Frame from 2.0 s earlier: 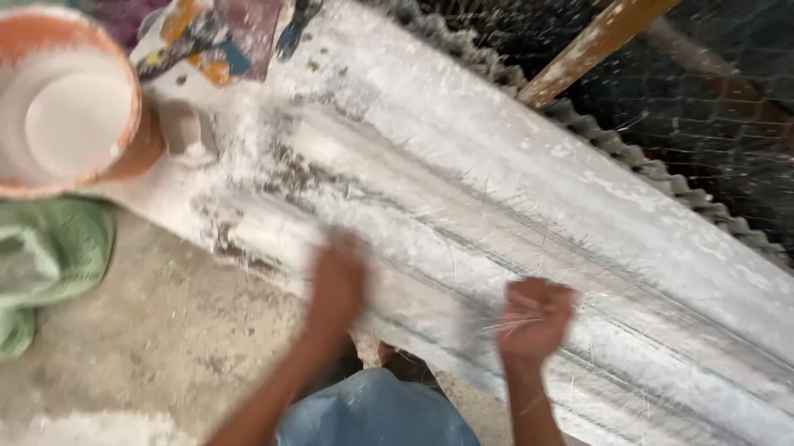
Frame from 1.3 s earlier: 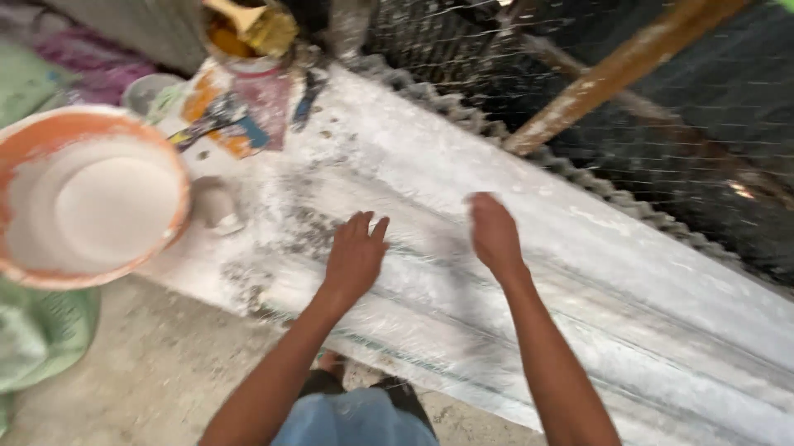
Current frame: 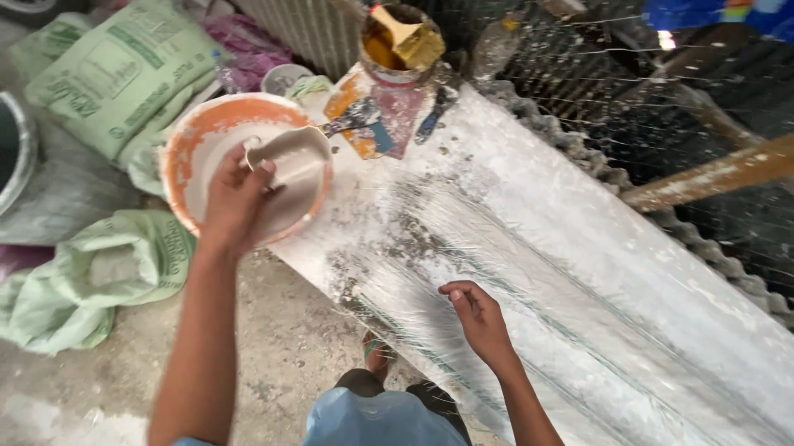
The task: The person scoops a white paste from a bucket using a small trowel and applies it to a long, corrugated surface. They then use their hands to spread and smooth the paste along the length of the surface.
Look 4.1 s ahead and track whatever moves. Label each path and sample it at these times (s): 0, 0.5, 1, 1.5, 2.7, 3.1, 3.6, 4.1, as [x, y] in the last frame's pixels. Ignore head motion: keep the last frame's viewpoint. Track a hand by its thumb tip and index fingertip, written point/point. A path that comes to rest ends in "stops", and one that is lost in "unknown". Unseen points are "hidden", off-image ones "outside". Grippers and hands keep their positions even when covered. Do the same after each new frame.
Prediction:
small white plastic scoop: [290, 156] [264, 183] [276, 178] [401, 175] [529, 261] [677, 375] outside outside
left hand: [270, 164]/[257, 144] [253, 204]/[272, 175] [252, 179]/[259, 164] [389, 172]/[386, 161] [534, 269]/[530, 239] [692, 394]/[695, 365] outside outside
right hand: [456, 290]/[441, 287] [435, 291]/[425, 288] [477, 292]/[465, 288] [544, 319]/[530, 312] outside outside outside outside

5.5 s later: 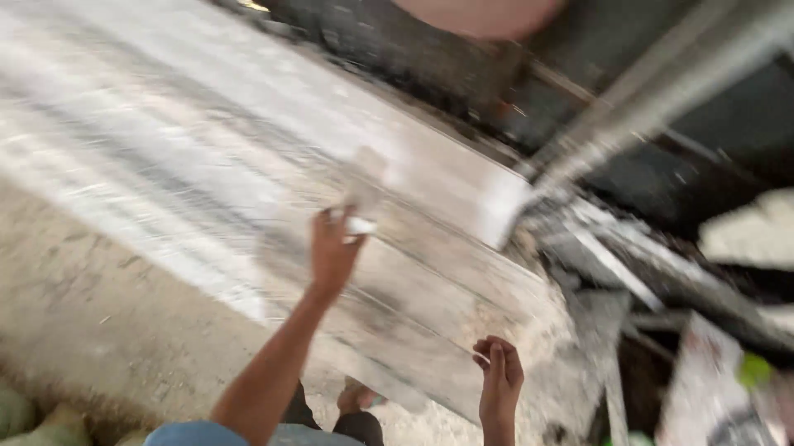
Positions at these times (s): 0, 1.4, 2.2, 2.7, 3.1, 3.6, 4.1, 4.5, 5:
small white plastic scoop: [361, 208] outside outside outside outside outside outside outside outside
left hand: [365, 234]/[352, 203] outside outside outside outside outside outside outside outside
right hand: [497, 346]/[488, 340] outside outside outside outside outside outside outside outside

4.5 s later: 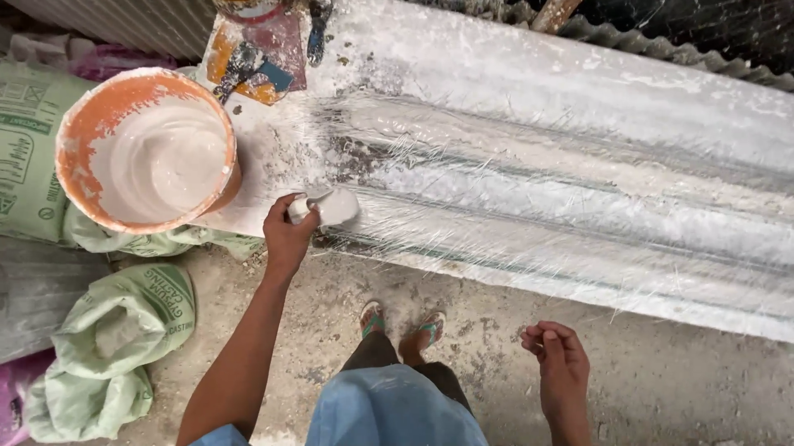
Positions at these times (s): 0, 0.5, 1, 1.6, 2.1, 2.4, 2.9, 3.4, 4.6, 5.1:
small white plastic scoop: [325, 208] [390, 223] [602, 259] outside outside outside outside outside outside [522, 201]
left hand: [314, 209]/[303, 196] [385, 230]/[371, 206] [603, 268]/[595, 242] outside outside outside outside outside outside [537, 214]/[520, 201]
right hand: [551, 331]/[539, 327] [588, 362]/[575, 356] [771, 425]/[755, 417] outside outside outside outside outside outside [702, 205]/[686, 203]

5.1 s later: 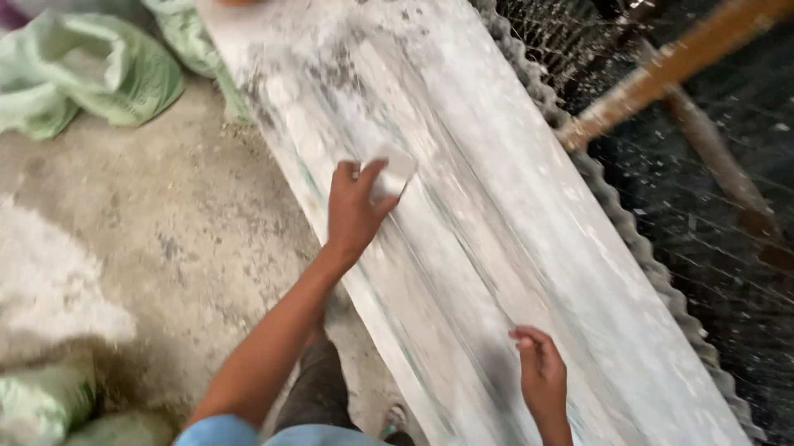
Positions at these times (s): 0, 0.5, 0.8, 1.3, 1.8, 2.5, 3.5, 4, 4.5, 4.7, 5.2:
small white plastic scoop: [388, 173] [324, 6] outside [285, 4] stops
left hand: [392, 199]/[382, 161] [316, 7]/[304, 0] outside [282, 77]/[274, 66] [340, 199]/[328, 178] outside outside outside outside outside outside
right hand: [526, 340]/[518, 331] [393, 128]/[398, 99] [356, 76]/[364, 49] [364, 66]/[371, 40] [444, 201]/[448, 168] outside outside outside outside outside outside

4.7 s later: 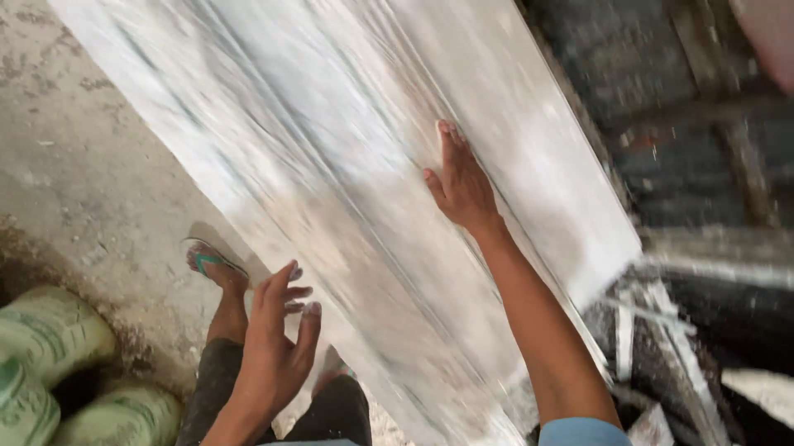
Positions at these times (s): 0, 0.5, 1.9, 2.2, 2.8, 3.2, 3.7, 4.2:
left hand: [312, 310]/[295, 265] outside outside outside outside outside outside outside
right hand: [427, 170]/[443, 129] outside outside outside outside outside outside outside

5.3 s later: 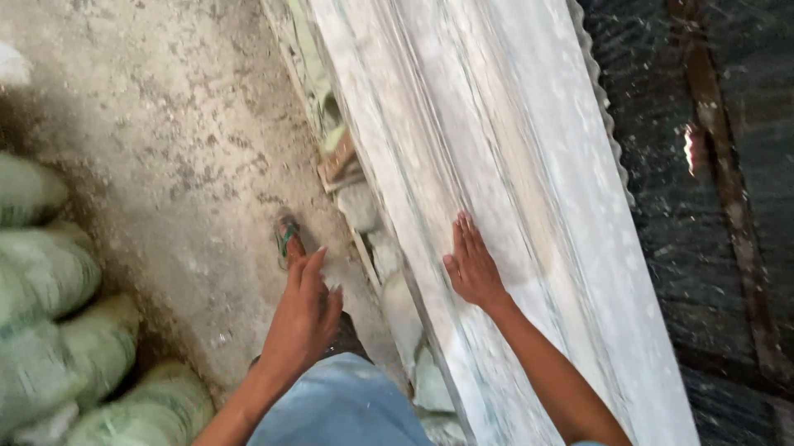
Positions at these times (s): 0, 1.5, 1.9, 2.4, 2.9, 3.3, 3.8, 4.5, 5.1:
left hand: [338, 290]/[328, 251] outside outside outside outside outside outside [350, 444]/[335, 402] [278, 176]/[261, 159]
right hand: [446, 257]/[455, 222] outside outside outside outside outside outside [442, 304]/[467, 281] [354, 65]/[376, 25]

